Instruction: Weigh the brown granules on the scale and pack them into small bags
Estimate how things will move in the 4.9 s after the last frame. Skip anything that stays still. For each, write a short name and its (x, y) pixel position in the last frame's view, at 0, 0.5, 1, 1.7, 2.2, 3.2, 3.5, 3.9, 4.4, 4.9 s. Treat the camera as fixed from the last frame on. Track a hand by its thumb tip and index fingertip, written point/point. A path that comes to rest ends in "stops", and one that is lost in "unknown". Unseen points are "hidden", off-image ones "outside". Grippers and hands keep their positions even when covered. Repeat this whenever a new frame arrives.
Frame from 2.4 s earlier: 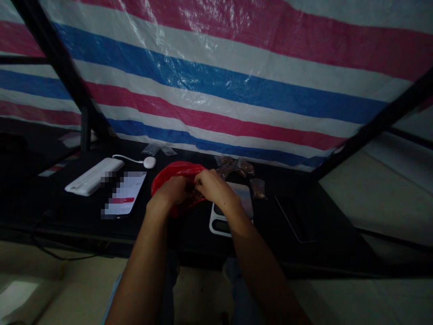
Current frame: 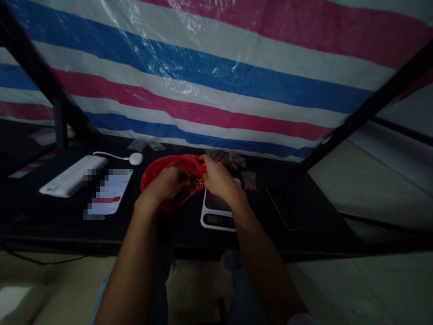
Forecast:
left hand: (187, 182)/(193, 180) (173, 193)/(177, 194) (174, 189)/(181, 190) (180, 190)/(186, 187) (180, 188)/(187, 185) (177, 190)/(183, 187) (179, 196)/(186, 189) (181, 193)/(186, 189) (185, 195)/(190, 188) (186, 192)/(186, 187)
right hand: (206, 174)/(197, 161) (212, 168)/(202, 168) (188, 190)/(185, 189) (193, 182)/(190, 186) (221, 183)/(218, 186) (186, 193)/(180, 195) (189, 188)/(186, 185) (193, 182)/(188, 185) (206, 178)/(200, 180) (223, 185)/(220, 187)

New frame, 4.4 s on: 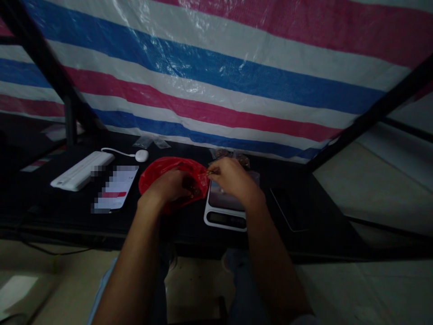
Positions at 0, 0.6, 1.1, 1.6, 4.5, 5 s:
left hand: (189, 193)/(194, 186) (190, 189)/(190, 185) (187, 187)/(189, 185) (177, 193)/(184, 190) (183, 188)/(189, 187) (185, 188)/(190, 189)
right hand: (211, 176)/(204, 178) (227, 184)/(224, 186) (229, 183)/(225, 187) (194, 184)/(186, 186) (228, 175)/(219, 174) unknown

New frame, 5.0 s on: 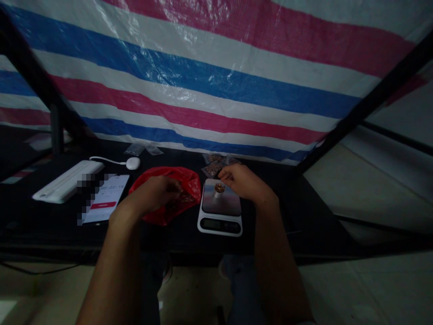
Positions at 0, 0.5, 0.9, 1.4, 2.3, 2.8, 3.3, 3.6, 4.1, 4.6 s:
small clear zip bag: (246, 185) (246, 185) (246, 185) (246, 185) (246, 185) (246, 185) (247, 182) (230, 172) (209, 173) (202, 176)
left hand: (178, 195)/(183, 195) (214, 186)/(220, 191) (218, 187)/(224, 189) (219, 185)/(229, 185) (215, 179)/(223, 180) (207, 179)/(215, 178) (210, 178)/(213, 178) (225, 179)/(219, 155) (211, 163)/(214, 158) (214, 180)/(212, 173)

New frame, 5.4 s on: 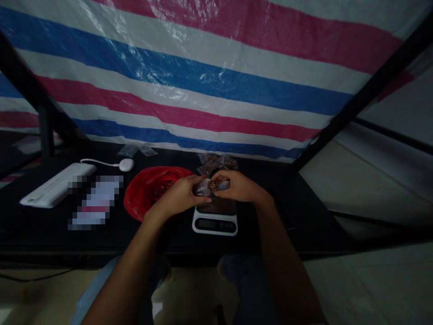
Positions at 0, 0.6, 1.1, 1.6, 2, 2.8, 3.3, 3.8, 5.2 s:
small clear zip bag: (202, 188) (205, 180) (204, 174) (203, 181) (197, 179) (196, 179) (201, 182) (199, 177) (239, 179)
small portion of brown granules: (214, 185) (207, 182) (200, 179) (197, 180) (191, 179) (196, 183) (201, 184) (198, 180) hidden
left hand: (211, 200)/(211, 182) (215, 190)/(213, 166) (213, 183)/(200, 157) (202, 178)/(193, 159) (204, 177)/(193, 161) (193, 171)/(192, 172) (198, 174)/(198, 174) (191, 167)/(191, 169) (169, 189)/(179, 191)
right hand: (217, 193)/(210, 185) (209, 179)/(201, 172) (218, 176)/(215, 158) (214, 185)/(212, 176) (207, 177)/(207, 180) (208, 175)/(206, 177) (204, 176)/(202, 178) (207, 172)/(206, 176) (233, 161)/(236, 156)

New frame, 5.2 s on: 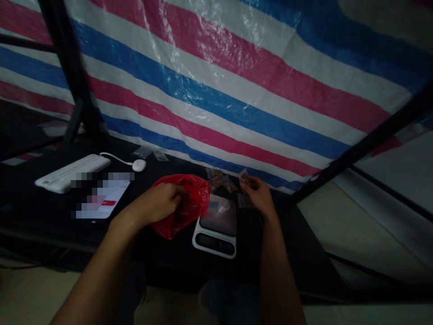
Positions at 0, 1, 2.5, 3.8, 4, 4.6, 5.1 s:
small clear zip bag: (245, 200) (245, 200) hidden (264, 184) (264, 183) (226, 185) (207, 190)
small clear zip bag: (244, 178) (195, 192) (223, 181) (245, 199) stops
left hand: (181, 198)/(189, 202) (198, 191)/(194, 196) (180, 197)/(178, 189) (239, 181)/(233, 168) (209, 188)/(215, 187) (221, 167)/(212, 178) (205, 189)/(197, 192)
right hand: (241, 182)/(244, 179) (196, 191)/(197, 202) (229, 180)/(227, 186) (256, 187)/(260, 178) (255, 186)/(259, 176) (223, 192)/(220, 175) (204, 194)/(197, 181)

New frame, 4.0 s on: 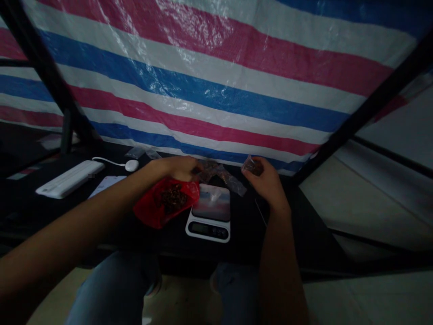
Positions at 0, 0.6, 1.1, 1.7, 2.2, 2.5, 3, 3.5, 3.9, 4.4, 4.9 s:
small clear zip bag: (253, 166) (208, 172) (191, 179) (181, 182) (182, 186) (179, 185) (180, 185) (181, 183) (168, 181) (153, 187) (157, 185)
left hand: (198, 178)/(205, 176) (198, 154)/(195, 167) (185, 177)/(181, 182) (177, 184)/(176, 189) (182, 187)/(179, 192) (177, 186)/(174, 192) (180, 182)/(178, 191) (173, 181)/(169, 188) (174, 185)/(178, 179) (148, 195)/(154, 180) (158, 189)/(161, 171)
right hand: (243, 170)/(248, 159) (207, 180)/(201, 163) (189, 184)/(180, 172) (183, 193)/(171, 169) (184, 188)/(184, 195) (180, 184)/(182, 193) (184, 186)/(185, 190) (190, 183)/(191, 187) (182, 176)/(181, 178) (168, 188)/(170, 193) (179, 187)/(176, 187)

